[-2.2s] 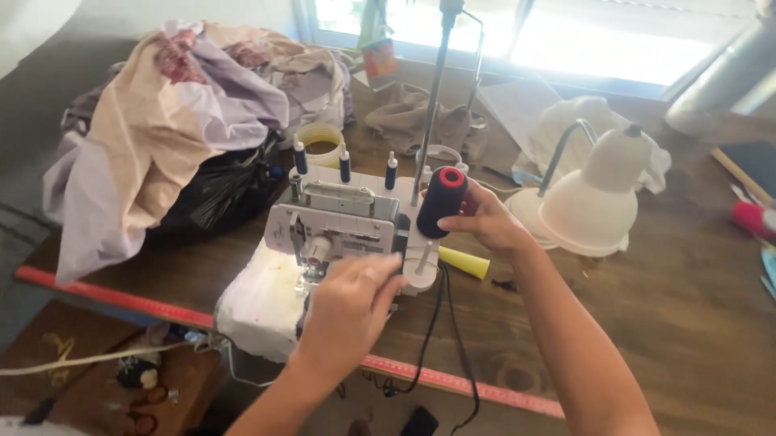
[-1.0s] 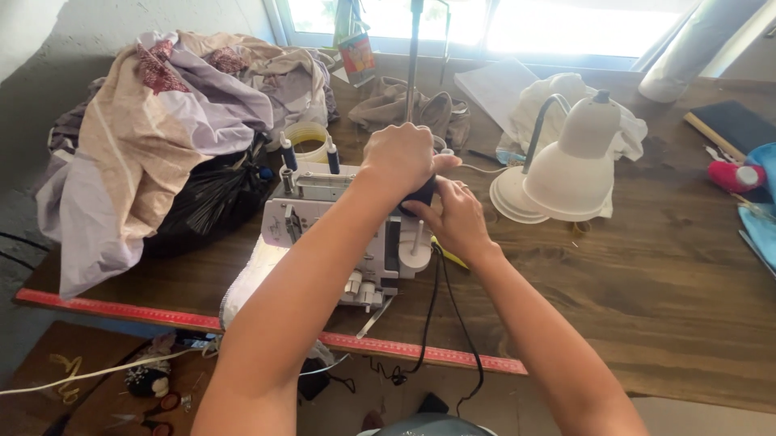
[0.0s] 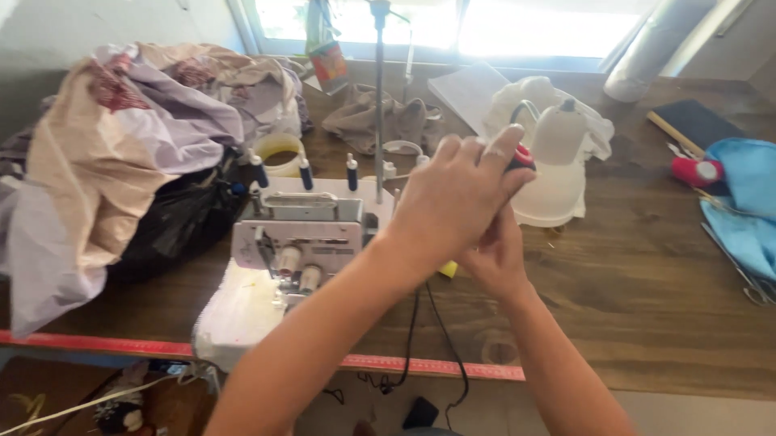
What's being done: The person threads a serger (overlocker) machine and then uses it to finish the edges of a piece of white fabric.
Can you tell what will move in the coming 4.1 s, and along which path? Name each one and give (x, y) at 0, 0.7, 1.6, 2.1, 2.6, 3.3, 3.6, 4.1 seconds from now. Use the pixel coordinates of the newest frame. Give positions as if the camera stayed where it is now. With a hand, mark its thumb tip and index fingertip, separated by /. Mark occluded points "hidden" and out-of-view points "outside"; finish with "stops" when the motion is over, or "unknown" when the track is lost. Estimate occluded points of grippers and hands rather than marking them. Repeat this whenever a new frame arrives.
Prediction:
black thread cone with red core: (517, 165) (499, 333) (461, 361) (407, 372) (407, 297) (528, 316) (538, 318) (544, 328)
left hand: (521, 180)/(506, 131) (483, 325)/(472, 345) (445, 351)/(449, 344) (402, 346)/(417, 371) (378, 291)/(389, 313) (505, 303)/(507, 308) (548, 325)/(519, 320) (524, 306)/(518, 318)
right hand: (445, 243)/(478, 182) (493, 380)/(485, 348) (470, 418)/(459, 336) (424, 231)/(421, 217) (382, 185)/(376, 174) (521, 333)/(523, 299) (520, 352)/(536, 303) (536, 358)/(532, 317)

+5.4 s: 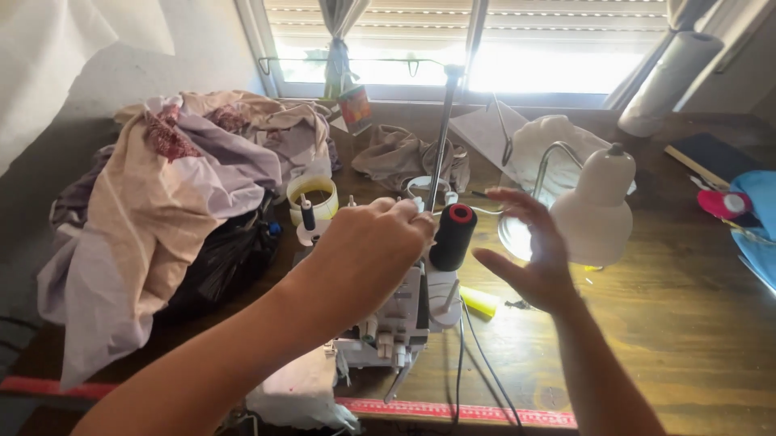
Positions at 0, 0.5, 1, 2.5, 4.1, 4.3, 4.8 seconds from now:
left hand: (400, 241)/(416, 236) (411, 208)/(445, 190) (415, 97)/(442, 95) (470, 130)/(483, 123) (417, 158)/(421, 160) (417, 158)/(420, 165) (418, 164)/(420, 171)
right hand: (466, 258)/(489, 198) (495, 206)/(486, 201) (500, 79)/(496, 83) (489, 100)/(497, 114) unknown

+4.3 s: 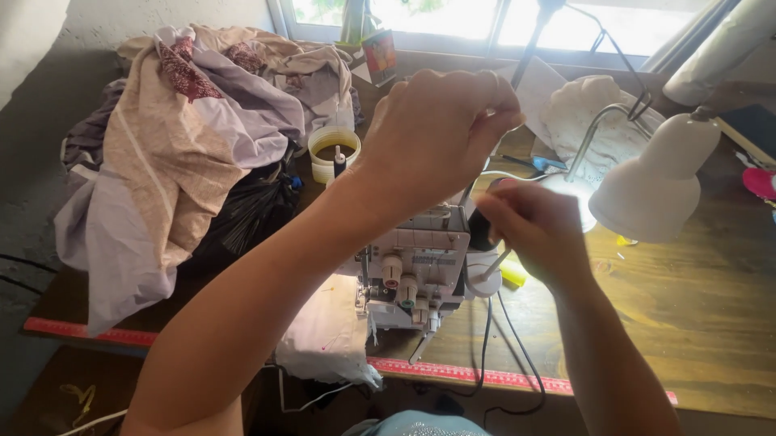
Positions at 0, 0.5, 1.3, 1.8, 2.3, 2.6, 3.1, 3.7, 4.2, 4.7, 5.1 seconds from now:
left hand: (511, 112)/(508, 121) (510, 119)/(505, 128) (530, 151)/(534, 150) (525, 144)/(517, 177) (538, 162)/(588, 158) (566, 179)/(585, 178) (490, 157)/(513, 158) (577, 214)/(563, 209) (584, 217)/(594, 201) (574, 217)/(587, 205) (588, 217)/(595, 213)
right hand: (479, 212)/(477, 202) (499, 175)/(498, 168) (541, 169)/(559, 157) (531, 184)/(536, 181) (563, 205)/(565, 205) (593, 198)/(595, 197) (599, 194)/(598, 196) (608, 191)/(624, 185) (604, 206)/(637, 191) (601, 200)/(627, 181) (609, 191)/(643, 167)

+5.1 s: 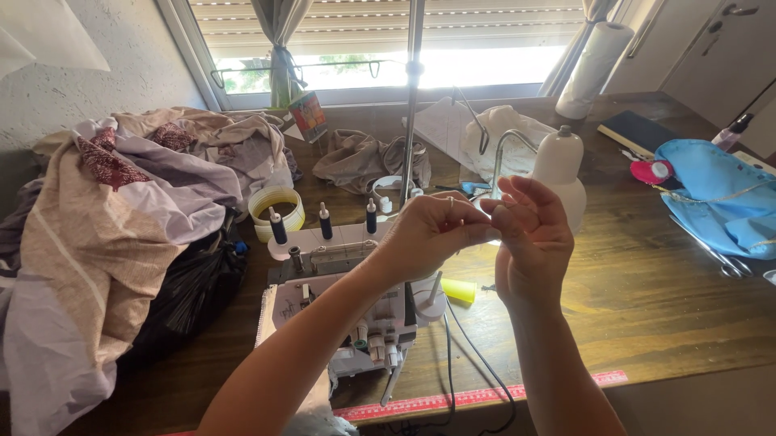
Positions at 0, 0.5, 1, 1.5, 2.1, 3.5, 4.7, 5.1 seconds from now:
left hand: (491, 231)/(497, 226) (466, 229)/(471, 221) (465, 224)/(471, 218) (444, 222)/(456, 229) (435, 233)/(445, 245) (441, 237)/(452, 240) (475, 225)/(483, 230) (475, 247)/(480, 244)
right hand: (501, 206)/(520, 182) (488, 209)/(518, 182) (480, 207)/(515, 174) (475, 206)/(515, 177) (475, 204)/(515, 176) (490, 202)/(526, 179) (571, 359)/(571, 342) (533, 298)/(560, 285)

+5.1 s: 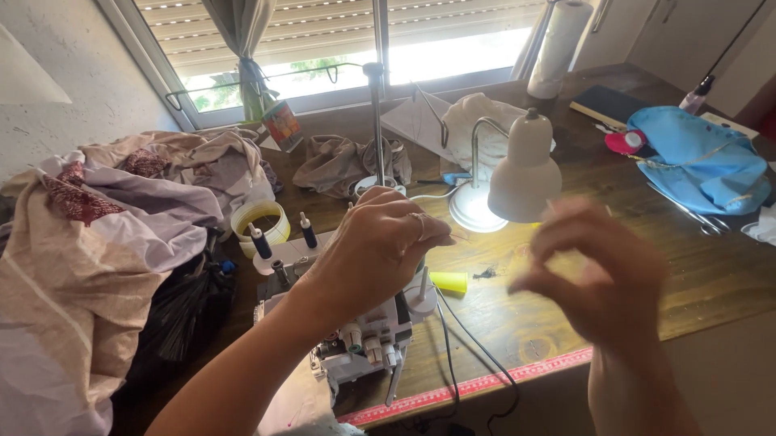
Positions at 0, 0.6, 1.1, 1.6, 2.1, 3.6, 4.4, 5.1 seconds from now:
left hand: (447, 242)/(451, 239) (434, 245)/(439, 228) (431, 233)/(424, 238) (434, 244)/(433, 236) (429, 241)/(434, 244) (423, 245)/(421, 250) (427, 243)/(429, 247) (427, 240)/(430, 253)
right hand: (505, 288)/(530, 271) (459, 242)/(436, 248) (484, 263)/(481, 252) (456, 256)/(443, 246) (456, 220)/(447, 214) (457, 258)/(478, 258) (471, 263)/(471, 256) (449, 246)/(443, 247)

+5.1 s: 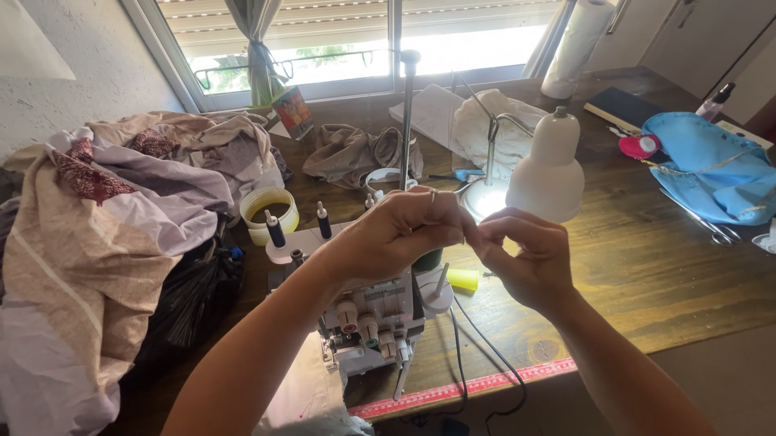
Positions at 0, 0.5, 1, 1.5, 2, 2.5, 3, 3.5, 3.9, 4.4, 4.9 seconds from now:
small thread snips on a cord: hidden hidden hidden hidden hidden hidden (640, 400) (572, 331) (512, 270) (512, 278) (527, 285)
left hand: (469, 230)/(470, 243) (468, 240)/(468, 249) (496, 258)/(497, 262) (492, 257)/(492, 257) (480, 257)/(492, 256) (489, 254)/(502, 247) (507, 248)/(509, 245) (512, 248)/(506, 248) stops
right hand: (479, 238)/(474, 239) (472, 251)/(465, 253) (510, 263)/(507, 259) (505, 254)/(502, 249) (529, 341)/(515, 344) (596, 432)/outside (642, 408)/(644, 431) (539, 285)/(507, 287) (520, 277)/(502, 286) (520, 284)/(503, 295) (529, 295)/(517, 313)

